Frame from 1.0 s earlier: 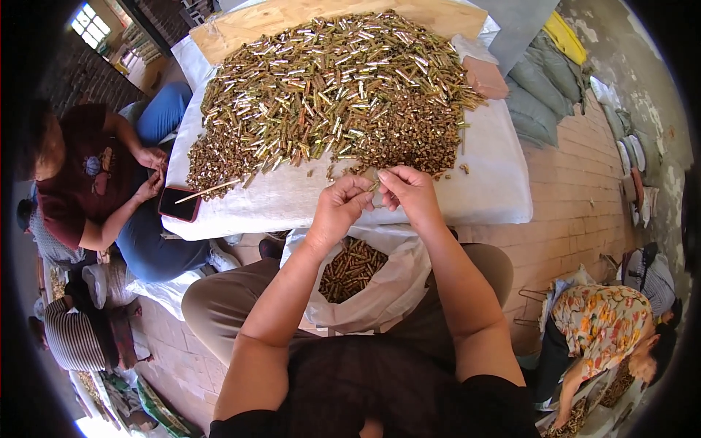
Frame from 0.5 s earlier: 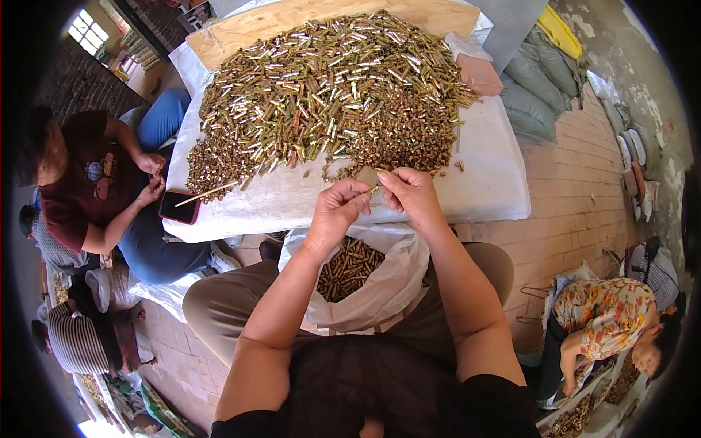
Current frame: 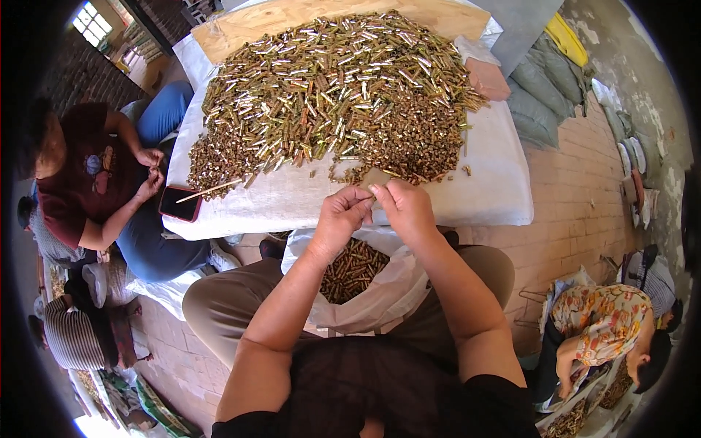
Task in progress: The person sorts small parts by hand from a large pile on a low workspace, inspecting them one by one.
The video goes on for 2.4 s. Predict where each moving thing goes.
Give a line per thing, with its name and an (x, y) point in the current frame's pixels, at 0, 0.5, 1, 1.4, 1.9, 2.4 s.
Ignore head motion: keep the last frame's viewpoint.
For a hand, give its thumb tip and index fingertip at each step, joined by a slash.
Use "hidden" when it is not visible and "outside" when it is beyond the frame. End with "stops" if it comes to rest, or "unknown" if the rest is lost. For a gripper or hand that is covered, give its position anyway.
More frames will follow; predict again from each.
brass-colored metal sleeve: hidden hidden hidden (343, 172) (348, 170) (358, 166)
left hand: (371, 200)/(375, 199) (358, 184)/(358, 182) (349, 167)/(349, 162) (341, 179)/(336, 175) (348, 176)/(349, 170) (356, 171)/(357, 169)
right hand: (375, 189)/(392, 200) (378, 180)/(373, 170) (381, 178)/(381, 173) (388, 181)/(388, 178) (377, 168)/(379, 170) (366, 149)/(366, 162)

